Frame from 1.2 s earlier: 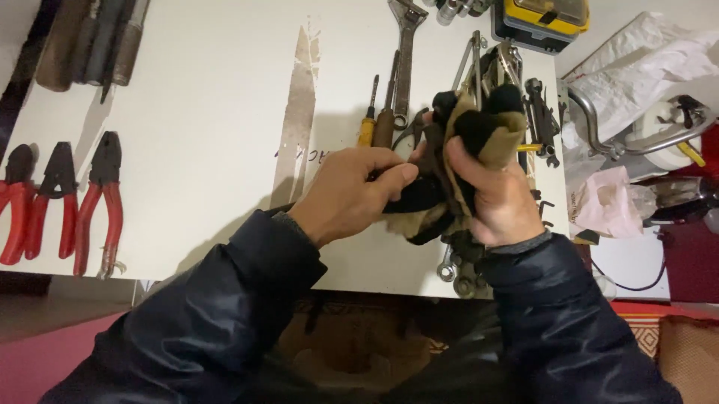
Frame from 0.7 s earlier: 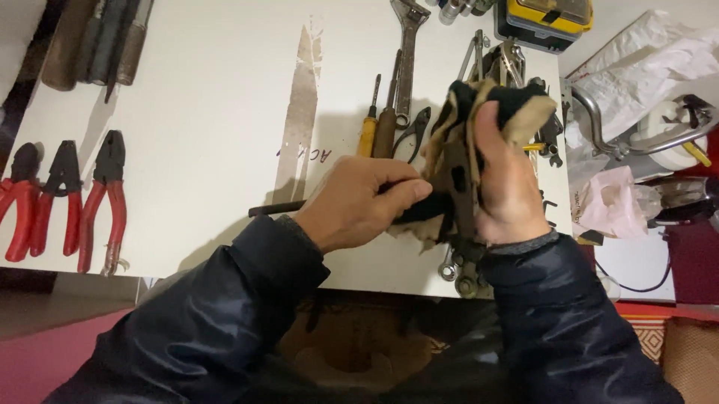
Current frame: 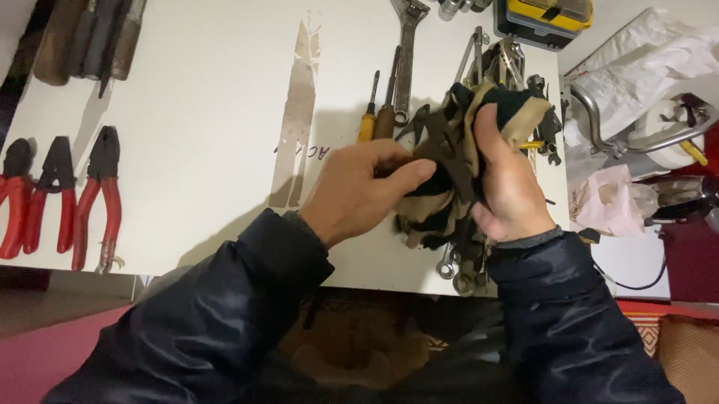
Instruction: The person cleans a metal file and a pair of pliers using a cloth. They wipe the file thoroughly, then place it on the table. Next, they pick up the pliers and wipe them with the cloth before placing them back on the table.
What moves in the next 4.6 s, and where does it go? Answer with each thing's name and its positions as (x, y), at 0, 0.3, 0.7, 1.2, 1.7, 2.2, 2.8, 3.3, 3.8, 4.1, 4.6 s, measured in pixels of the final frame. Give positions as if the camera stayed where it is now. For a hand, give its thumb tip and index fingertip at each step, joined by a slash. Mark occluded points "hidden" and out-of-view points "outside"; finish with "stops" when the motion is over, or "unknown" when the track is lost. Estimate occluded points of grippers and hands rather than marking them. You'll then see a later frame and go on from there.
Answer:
dark metal hammer: (425, 155) (398, 135) (390, 128) (366, 109) (359, 111) (400, 145) (334, 95) (328, 102) (361, 151) (382, 142) (383, 155)
black and tan striped cloth: (463, 157) (439, 168) (417, 187) (407, 179) (474, 124) (438, 147) (342, 238) (443, 140) (399, 160) (436, 161) (431, 137)
left hand: (429, 163)/(414, 174) (434, 168)/(409, 171) (415, 150)/(397, 159) (399, 126)/(386, 131) (378, 123)/(359, 148) (413, 161)/(377, 176) (355, 101)/(312, 138) (350, 111)/(293, 147) (368, 162)/(363, 169) (398, 149)/(371, 174) (399, 164)/(410, 158)
right hand: (470, 93)/(448, 131) (474, 109)/(411, 134) (468, 128)/(462, 124) (458, 162)/(450, 156) (541, 118)/(538, 93) (452, 134)/(448, 127) (354, 275)/(323, 244) (449, 128)/(453, 93) (399, 167)/(412, 131) (429, 159)/(439, 114) (443, 161)/(447, 94)

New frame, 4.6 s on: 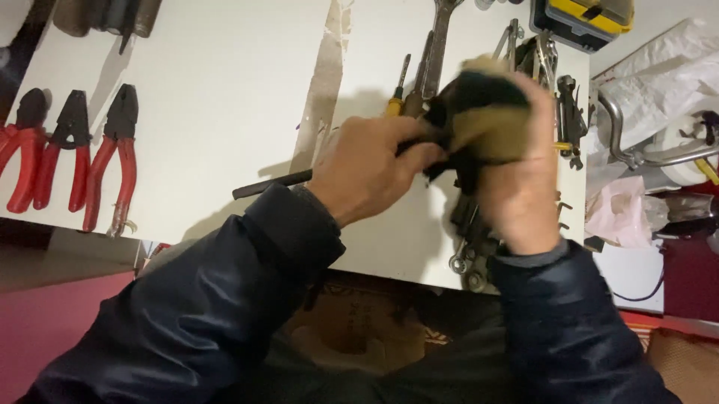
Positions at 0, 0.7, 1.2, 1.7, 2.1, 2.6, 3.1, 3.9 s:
dark metal hammer: (418, 137) (419, 130) (436, 128) (421, 156) (443, 150) (426, 170) (429, 143) (416, 153)
black and tan striped cloth: (477, 121) (482, 133) (480, 153) (469, 144) (487, 148) (469, 142) (488, 144) (467, 140)
left hand: (436, 147)/(444, 144) (435, 137)/(412, 164) (442, 137)/(426, 158) (438, 160)/(449, 157) (447, 157)/(432, 182) (438, 174)/(432, 179) (438, 150)/(437, 149) (435, 158)/(433, 159)
right hand: (484, 148)/(505, 76) (491, 166)/(505, 96) (500, 118)/(472, 107) (481, 151)/(476, 101) (491, 137)/(493, 137) (472, 122)/(458, 117) (485, 148)/(475, 143) (481, 143)/(472, 118)

